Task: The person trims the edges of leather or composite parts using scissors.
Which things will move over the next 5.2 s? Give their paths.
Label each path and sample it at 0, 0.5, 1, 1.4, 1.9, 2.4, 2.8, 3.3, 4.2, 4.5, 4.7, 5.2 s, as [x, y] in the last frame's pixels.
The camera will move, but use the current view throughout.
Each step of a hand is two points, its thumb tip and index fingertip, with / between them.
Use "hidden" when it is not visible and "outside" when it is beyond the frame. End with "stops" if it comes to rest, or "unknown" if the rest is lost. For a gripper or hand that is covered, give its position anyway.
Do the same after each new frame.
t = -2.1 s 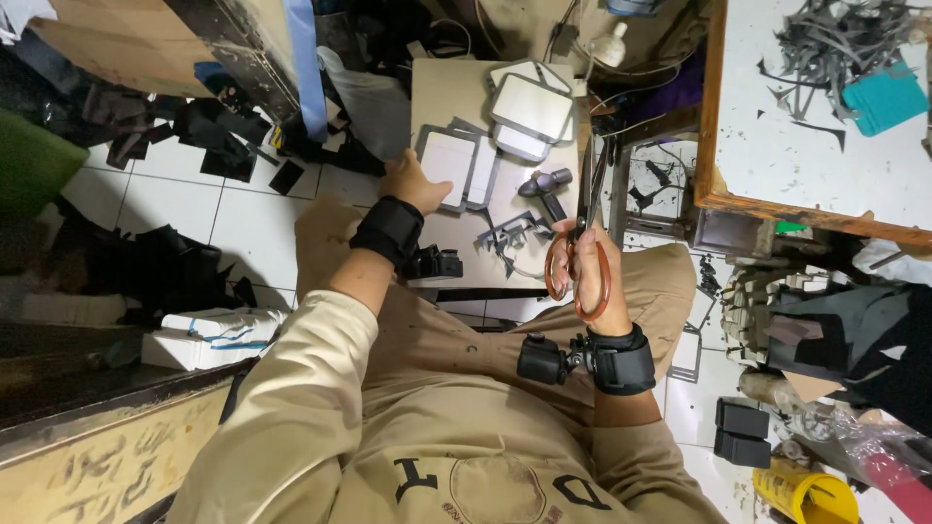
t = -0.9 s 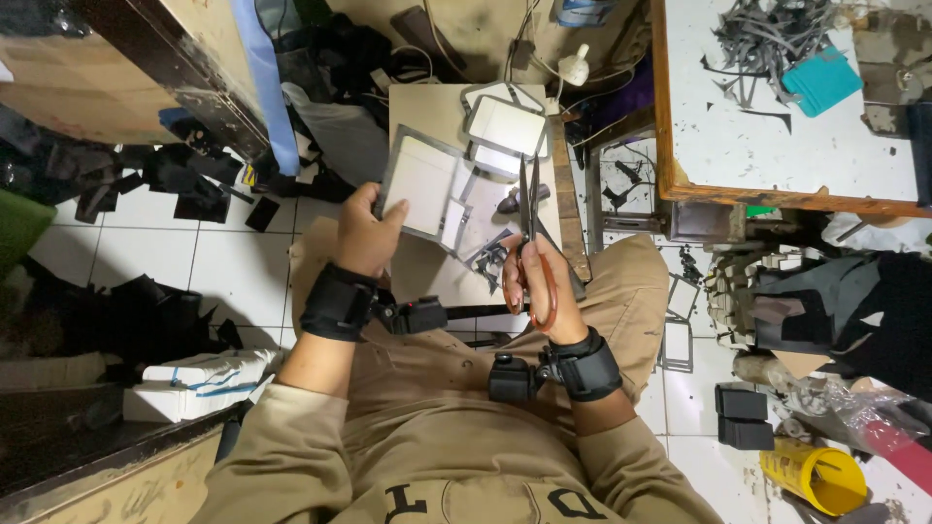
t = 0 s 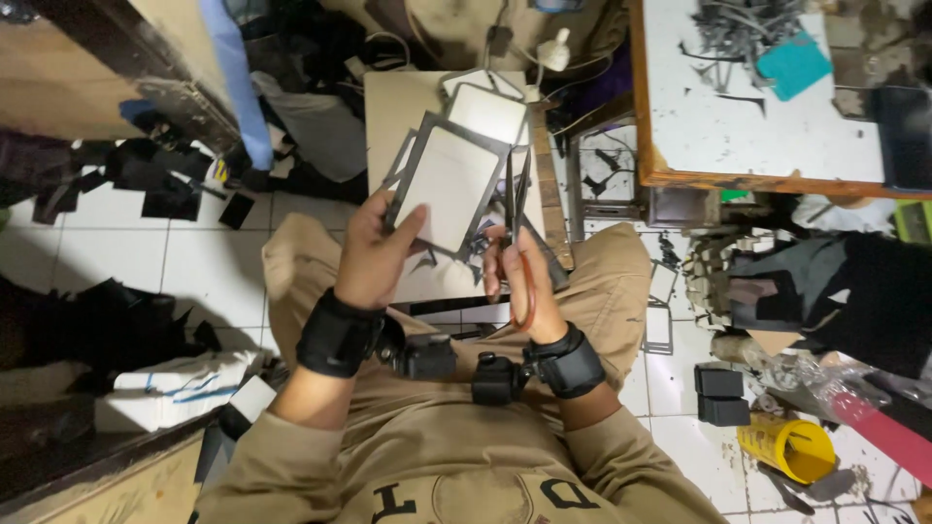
large scissors with reddish-brown handles: [515, 240] [526, 240] [526, 253] [510, 265] [507, 266] [508, 264] [511, 262] [519, 260] [549, 251] [591, 241] [595, 249] [608, 239]
white panel with dark gray leather border: [447, 186] [471, 216] [447, 207] [433, 201] [434, 208] [440, 220] [444, 232] [441, 227] [483, 271] [522, 253] [524, 259] [538, 243]
left hand: [423, 208]/[422, 200] [443, 237]/[446, 228] [418, 217]/[413, 208] [420, 201]/[393, 161] [422, 205]/[395, 160] [426, 216]/[403, 173] [431, 223]/[421, 185] [428, 218]/[426, 179] [444, 207]/[450, 209] [438, 222]/[455, 223] [448, 232]/[448, 239] [474, 220]/[470, 220]
right hand: [512, 240]/[487, 235] [518, 245]/[504, 208] [527, 266]/[498, 255] [506, 275]/[484, 269] [503, 276]/[477, 269] [503, 275]/[483, 269] [511, 277]/[479, 244] [513, 265]/[495, 259] [514, 273]/[521, 260] [556, 257]/[564, 241] [557, 262]/[563, 248] [570, 251]/[581, 239]

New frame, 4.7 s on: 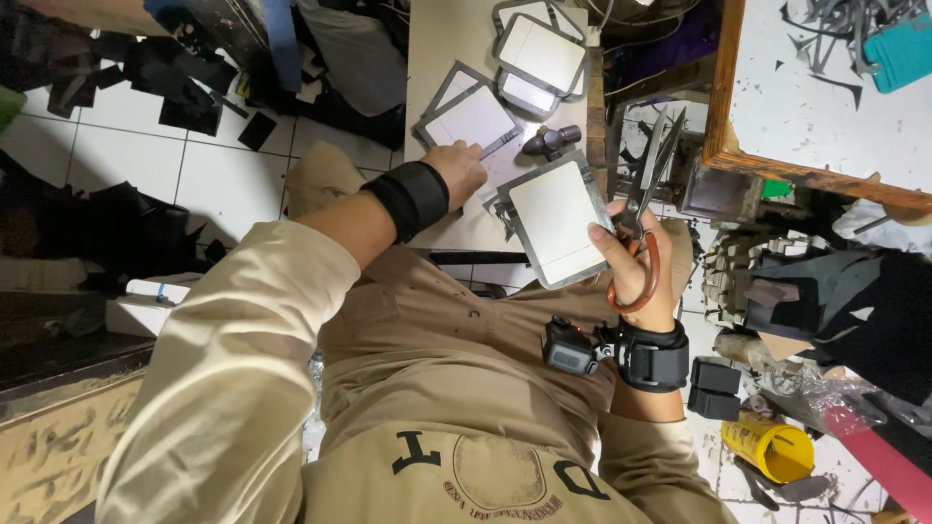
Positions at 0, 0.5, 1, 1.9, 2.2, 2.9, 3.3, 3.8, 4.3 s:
large scissors with reddish-brown handles: [638, 218] [652, 209] [624, 198] [543, 212] [538, 213] [557, 223] [557, 205] [540, 213] [534, 217]
white panel with dark gray leather border: [558, 220] [574, 204] [548, 178] [493, 185] [493, 189] [474, 165] [475, 212] [461, 175] [466, 179]
left hand: [471, 180]/[470, 187] [503, 170]/[498, 170] [505, 157]/[519, 180] [471, 180]/[470, 171] [470, 184]/[471, 173] [463, 147]/[463, 135] [481, 193]/[487, 164] [454, 179]/[451, 151] [458, 184]/[458, 158]
right hand: [593, 228]/[602, 213] [608, 217]/[621, 205] [583, 202]/[595, 192] [533, 224]/[542, 175] [531, 227]/[542, 189] [555, 236]/[532, 230] [526, 218]/[531, 198] [536, 215]/[512, 210] [525, 228]/[507, 202]

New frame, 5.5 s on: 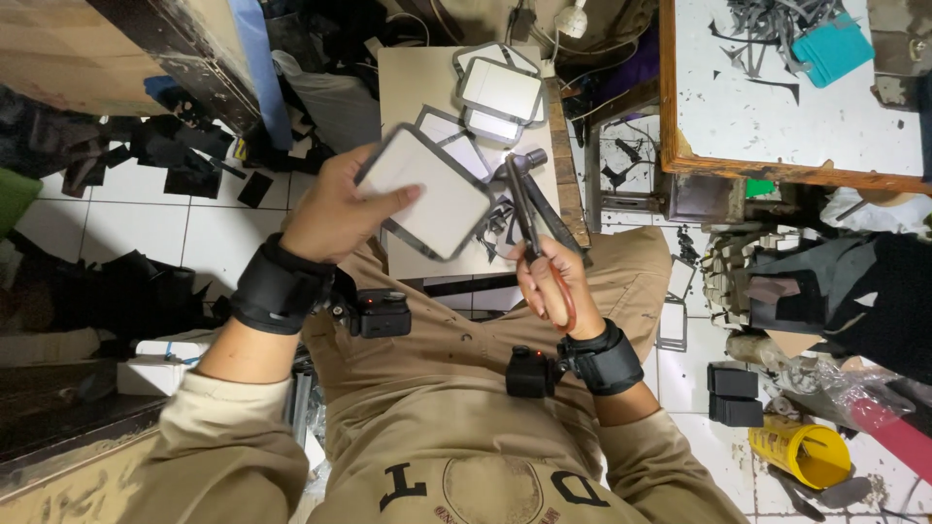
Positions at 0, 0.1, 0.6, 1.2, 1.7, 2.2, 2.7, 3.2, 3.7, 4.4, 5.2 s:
large scissors with reddish-brown handles: [533, 245] [544, 241] [557, 242] [562, 244] [564, 240] [562, 240] [555, 241] [535, 260] [582, 263] [556, 231] [536, 212]
white panel with dark gray leather border: [424, 191] [410, 172] [433, 160] [416, 131] [426, 122] [421, 133] [476, 93] [473, 83] stops
white panel with dark gray leather border: [463, 154] [463, 154] [463, 154] [463, 154] [463, 154] [463, 154] [463, 154] [463, 154] [463, 154] [426, 122] [463, 138]
left hand: [420, 196]/[424, 165] [403, 177]/[403, 146] [456, 193]/[412, 131] [430, 159]/[432, 148] [427, 160]/[405, 87] [403, 145]/[382, 101] [498, 123]/[472, 73] [523, 217]/[528, 209] [501, 169]/[497, 144] [429, 148]/[408, 101] [445, 161]/[439, 154]
right hand: [532, 257]/[509, 260] [544, 252]/[518, 254] [566, 249]/[533, 250] [573, 252]/[537, 251] [573, 248]/[539, 248] [571, 245]/[540, 246] [564, 248]/[534, 250] [562, 274]/[514, 277] [619, 278]/[555, 271] [576, 241]/[532, 242] [543, 215]/[509, 216]

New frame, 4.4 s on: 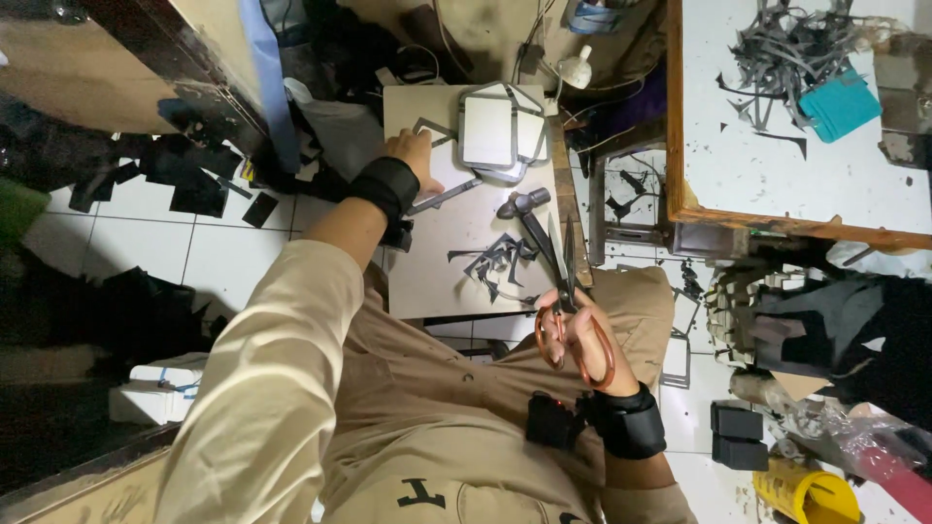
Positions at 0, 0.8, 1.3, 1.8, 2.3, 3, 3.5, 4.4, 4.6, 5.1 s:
large scissors with reddish-brown handles: [568, 295] [549, 277] [542, 290] [540, 306] [523, 315] [523, 277] [520, 282] [520, 299] [516, 297] [524, 286]
white panel with dark gray leather border: [441, 175] [476, 222] [491, 279] [471, 298] [425, 298] [447, 264] [450, 267] [431, 240] [423, 230] [457, 290]
left hand: [440, 191]/[422, 144] [460, 222]/[453, 213] [474, 270]/[474, 261] [458, 280]/[459, 263] [419, 279]/[426, 261] [444, 277]/[450, 260] [439, 273]/[445, 258] [414, 235]/[420, 218] [408, 221]/[415, 206] [449, 265]/[450, 250]
right hand: [589, 311]/[542, 301] [556, 282]/[521, 276] [531, 299]/[526, 250] [539, 322]/[515, 291] [525, 336]/[499, 323] [495, 284]/[494, 266] [514, 294]/[501, 263] [519, 311]/[497, 305] [517, 315]/[495, 310] [523, 299]/[496, 285]

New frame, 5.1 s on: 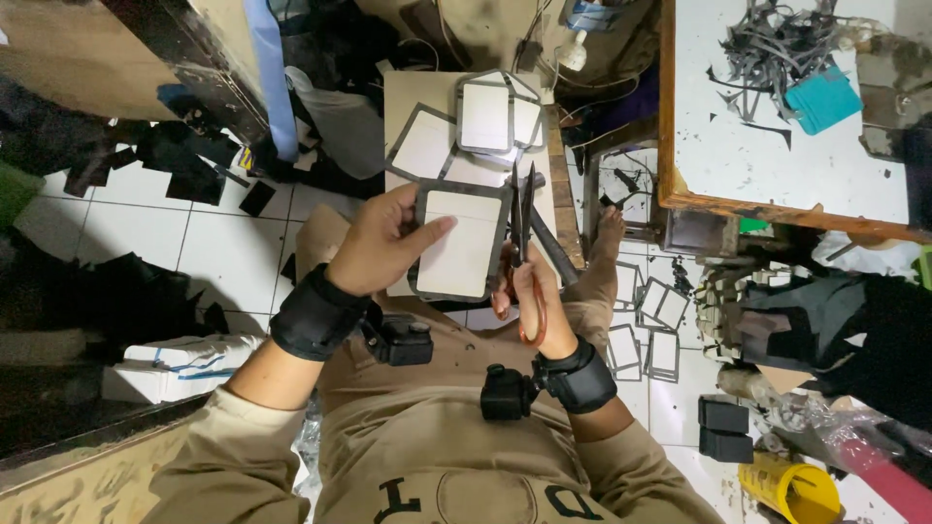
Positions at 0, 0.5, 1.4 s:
large scissors with reddish-brown handles: [523, 253] [519, 260] [514, 275]
white panel with dark gray leather border: [459, 242] [468, 243] [432, 221]
left hand: [450, 224]/[452, 211] [459, 226]/[455, 221] [435, 197]/[423, 196]
right hand: [522, 264]/[496, 253] [510, 274]/[511, 236] [514, 288]/[493, 279]

